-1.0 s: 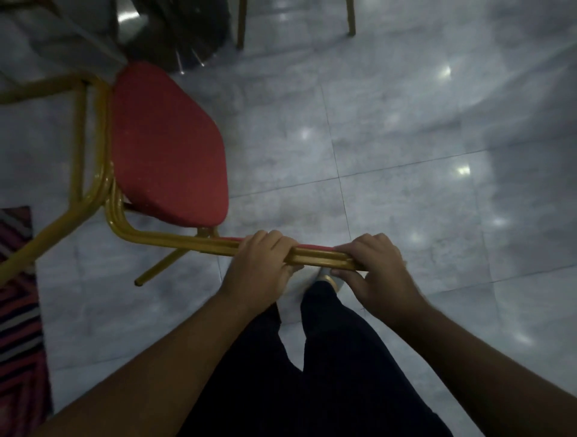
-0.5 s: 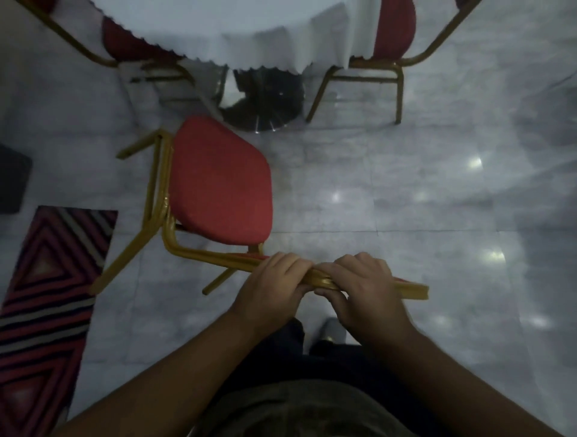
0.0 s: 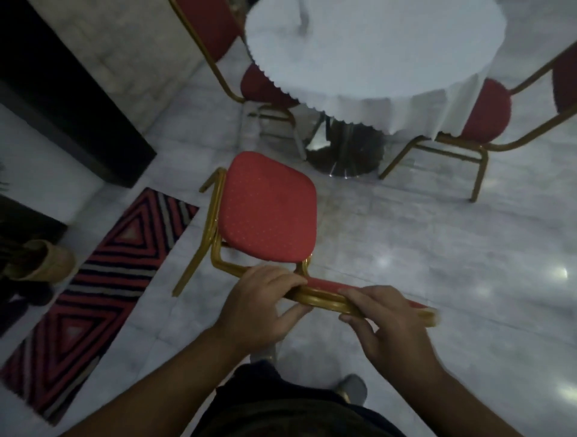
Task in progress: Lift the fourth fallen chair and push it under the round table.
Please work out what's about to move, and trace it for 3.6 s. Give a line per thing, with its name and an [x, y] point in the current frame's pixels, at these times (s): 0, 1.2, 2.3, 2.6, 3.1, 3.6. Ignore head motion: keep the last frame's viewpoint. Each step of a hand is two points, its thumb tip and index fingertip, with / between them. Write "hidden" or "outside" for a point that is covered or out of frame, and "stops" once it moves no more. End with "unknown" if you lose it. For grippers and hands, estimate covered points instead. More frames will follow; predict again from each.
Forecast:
red padded chair with gold frame: [270, 234] [162, 213] [292, 105] [286, 93] [292, 90] [293, 86]
left hand: [311, 304]/[305, 282] [182, 267]/[154, 266] [290, 139]/[282, 137] [286, 124]/[275, 127] [291, 113]/[279, 120] [293, 98]/[283, 107]
right hand: [345, 313]/[345, 289] [188, 263]/[206, 252] [294, 143]/[314, 146] [299, 121]/[317, 136] [303, 117]/[321, 130] [304, 101]/[316, 115]

